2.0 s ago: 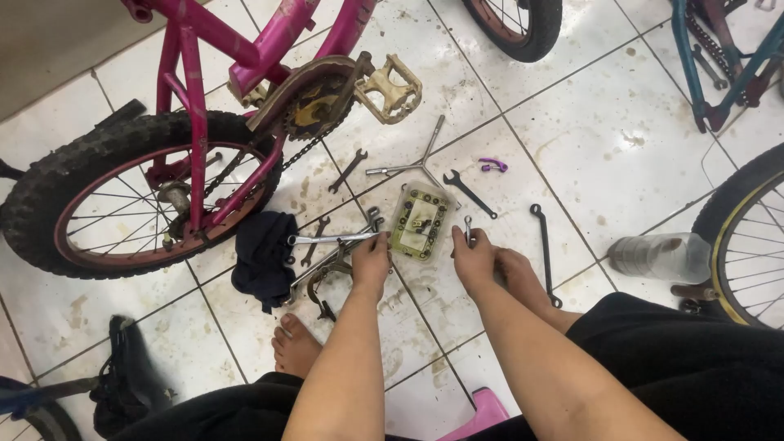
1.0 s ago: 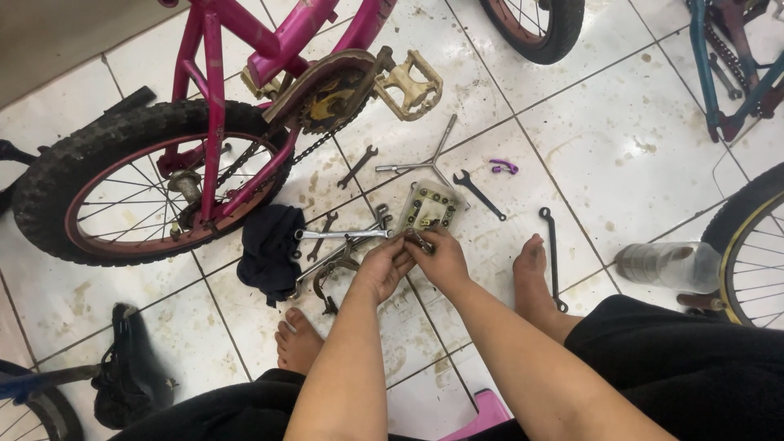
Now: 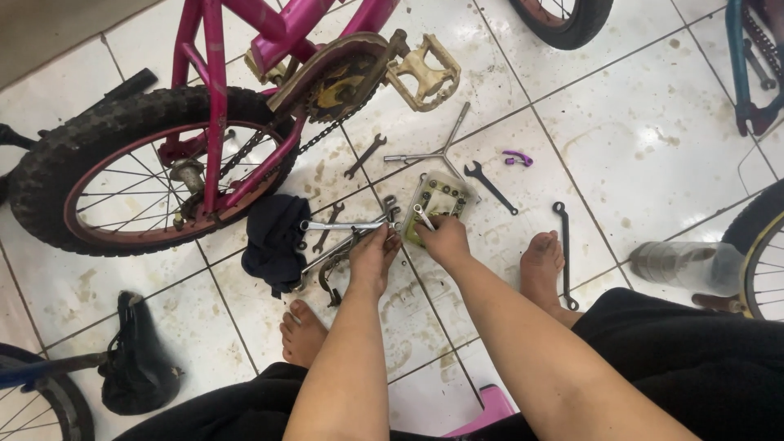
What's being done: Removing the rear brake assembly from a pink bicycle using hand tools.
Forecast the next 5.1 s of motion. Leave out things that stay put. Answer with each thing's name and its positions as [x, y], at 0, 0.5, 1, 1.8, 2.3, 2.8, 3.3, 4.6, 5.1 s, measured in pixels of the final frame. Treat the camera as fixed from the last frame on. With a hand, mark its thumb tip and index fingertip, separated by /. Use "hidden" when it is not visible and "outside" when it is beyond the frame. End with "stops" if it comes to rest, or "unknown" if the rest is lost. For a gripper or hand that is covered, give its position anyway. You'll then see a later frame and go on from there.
small silver wrench: [424, 218] [435, 205] [418, 219] [428, 220] [476, 201] [470, 212] [476, 226] [456, 224] [405, 259]
metal brake caliper: [334, 260] [334, 260] [334, 260] [334, 260] [334, 260] [334, 260] [334, 260] [334, 260] [353, 257]
left hand: [383, 225]/[386, 226] [399, 228]/[388, 224] [400, 231]/[395, 224] [388, 228]/[386, 226] [404, 244]/[397, 233] [401, 248]/[396, 242] [405, 249]/[398, 232] [379, 247]/[380, 235] [327, 263]/[319, 251]
right hand: [417, 227]/[424, 227] [421, 212]/[433, 215] [401, 233]/[406, 228] [420, 235]/[420, 230] [468, 202]/[469, 199] [457, 217]/[467, 216] [462, 230]/[471, 233] [446, 227]/[453, 224] [412, 269]/[408, 258]

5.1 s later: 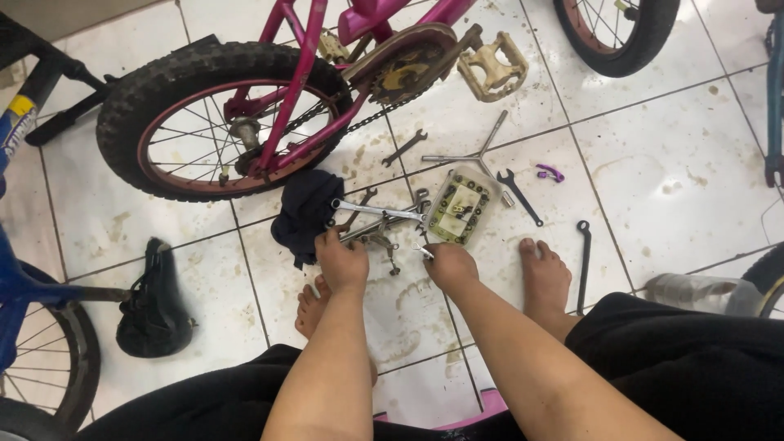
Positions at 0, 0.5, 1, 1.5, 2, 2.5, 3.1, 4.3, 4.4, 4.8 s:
small silver wrench: [425, 251] [422, 240] [433, 227] [430, 228] [431, 230] [429, 233] [424, 239] [422, 222] [420, 221] [424, 214]
metal brake caliper: [375, 241] [373, 242] [374, 241] [378, 246] [386, 247] [388, 244] [386, 245] [382, 232] [381, 231] [384, 226]
left hand: [352, 242]/[345, 229] [356, 244]/[349, 226] [359, 246]/[358, 237] [360, 253]/[361, 245] [370, 254]/[373, 244] [371, 250]/[373, 242] [375, 253]/[367, 242] [374, 241]/[365, 241] [374, 239]/[368, 239] [376, 237]/[363, 234]
right hand: [431, 261]/[428, 251] [412, 249]/[412, 248] [413, 235]/[418, 229] [415, 232]/[416, 235] [413, 239]/[416, 234] [414, 241]/[415, 235] [408, 250]/[412, 245] [403, 226]/[409, 229] [404, 225]/[408, 227] [406, 213]/[411, 217]

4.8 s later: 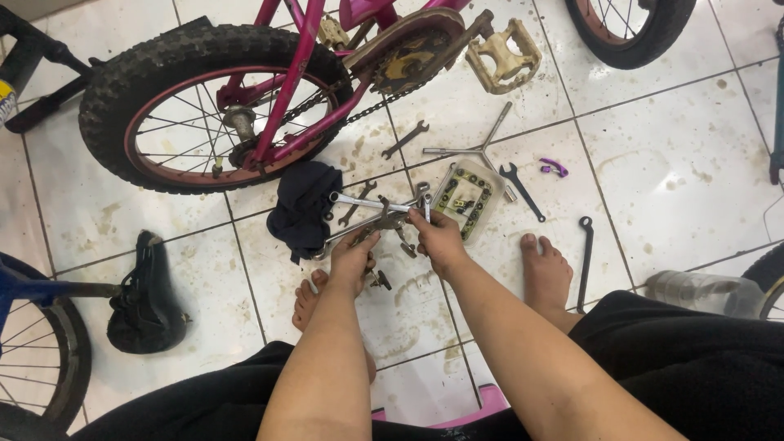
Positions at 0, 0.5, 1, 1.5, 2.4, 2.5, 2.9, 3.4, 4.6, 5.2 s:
small silver wrench: [428, 211] [426, 220] [423, 226] [426, 224] [424, 228] [423, 228] [425, 229] [423, 231] [412, 231] [414, 233]
left hand: [377, 234]/[364, 230] [377, 235]/[367, 227] [379, 236]/[368, 226] [382, 238]/[370, 226] [393, 251]/[380, 234] stops
right hand: [410, 210]/[414, 214] [404, 221]/[412, 218] [401, 240]/[410, 228] [403, 242]/[413, 229] [401, 248]/[407, 230] [401, 248]/[408, 230] [402, 246]/[410, 232] stops

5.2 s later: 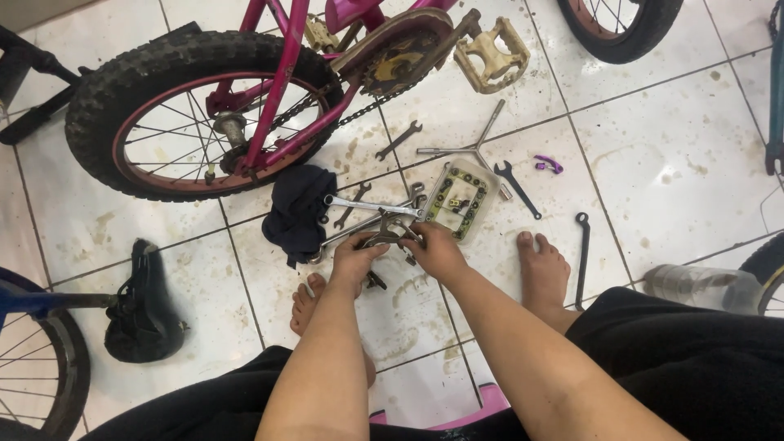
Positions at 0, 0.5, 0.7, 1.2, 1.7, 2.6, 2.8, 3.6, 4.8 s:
small silver wrench: [410, 233] [413, 226] [414, 222] [456, 209] [466, 205] [417, 234] [417, 236] [398, 255] [368, 215]
metal brake caliper: [385, 236] [386, 234] [387, 231] [378, 228] [377, 230] [386, 234] [385, 239] [365, 253] [368, 244]
left hand: [390, 246]/[376, 234] [392, 244]/[380, 231] [392, 239]/[380, 228] [383, 238]/[368, 229] [383, 238]/[368, 228] [380, 238]/[366, 224] [388, 249]/[374, 229] [335, 249]/[333, 233] [343, 224]/[331, 219]
right hand: [403, 243]/[409, 237] [403, 243]/[407, 238] [403, 235]/[409, 232] [450, 216]/[458, 211] [462, 206]/[466, 202] [409, 236]/[416, 239] [408, 237]/[415, 240] [394, 258]/[402, 254] [351, 218]/[359, 217]

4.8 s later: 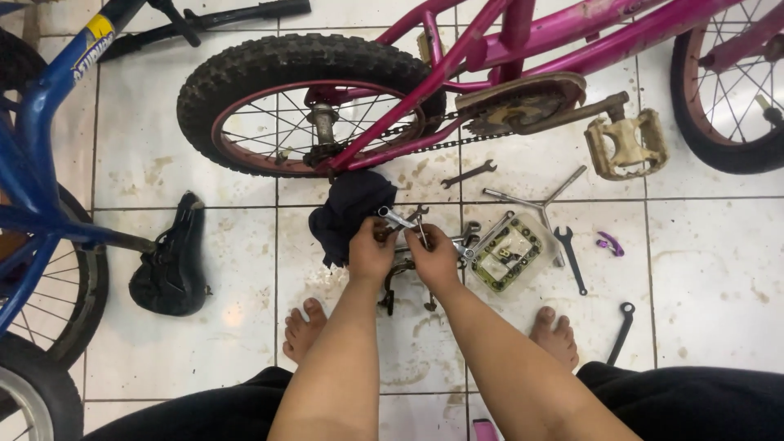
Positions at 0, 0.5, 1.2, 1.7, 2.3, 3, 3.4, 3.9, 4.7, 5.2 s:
small silver wrench: [423, 233] [463, 229] [505, 257] [514, 253] hidden hidden hidden hidden hidden hidden
left hand: [395, 234]/[384, 226] [451, 247]/[442, 224] [467, 260]/[463, 250] stops
right hand: [407, 231]/[413, 232] [448, 231]/[451, 236] [498, 264]/[506, 260] [514, 258]/[518, 255] [501, 269]/[504, 262] [511, 267]/[511, 266] [517, 272]/[516, 272] [523, 266]/[522, 265] [517, 265]/[515, 263] [526, 266]/[525, 265]

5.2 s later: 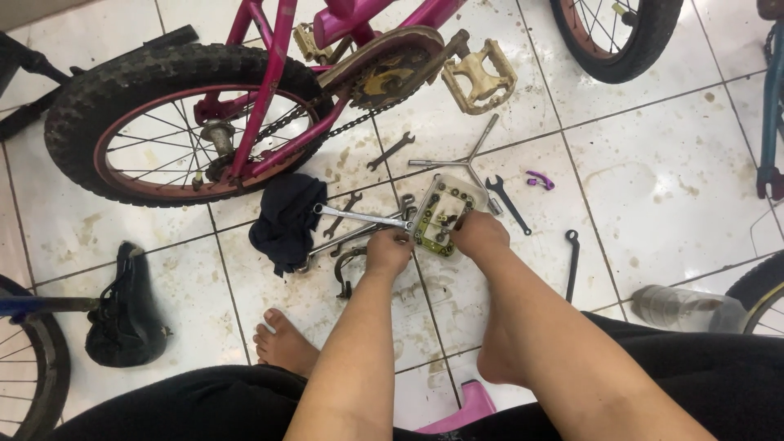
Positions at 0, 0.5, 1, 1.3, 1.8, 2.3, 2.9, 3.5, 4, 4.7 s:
small silver wrench: hidden hidden hidden hidden hidden [307, 189] [277, 153] [242, 112] [243, 116] [241, 120]
left hand: [406, 242]/[404, 237] [406, 242]/[404, 237] [407, 243]/[403, 236] [403, 242]/[399, 235] [330, 247]/[321, 224] [191, 221]/[191, 195] outside/[410, 401] [380, 363]/[420, 348] [334, 372]/[397, 357] outside
right hand: [460, 232]/[461, 231] [457, 237]/[457, 237] [446, 244]/[451, 244] [454, 233]/[456, 234] [415, 217]/[421, 213] [325, 191]/[329, 184] [312, 146]/[311, 138] [269, 115]/[261, 115] [265, 118]/[257, 114] [272, 129]/[257, 131]

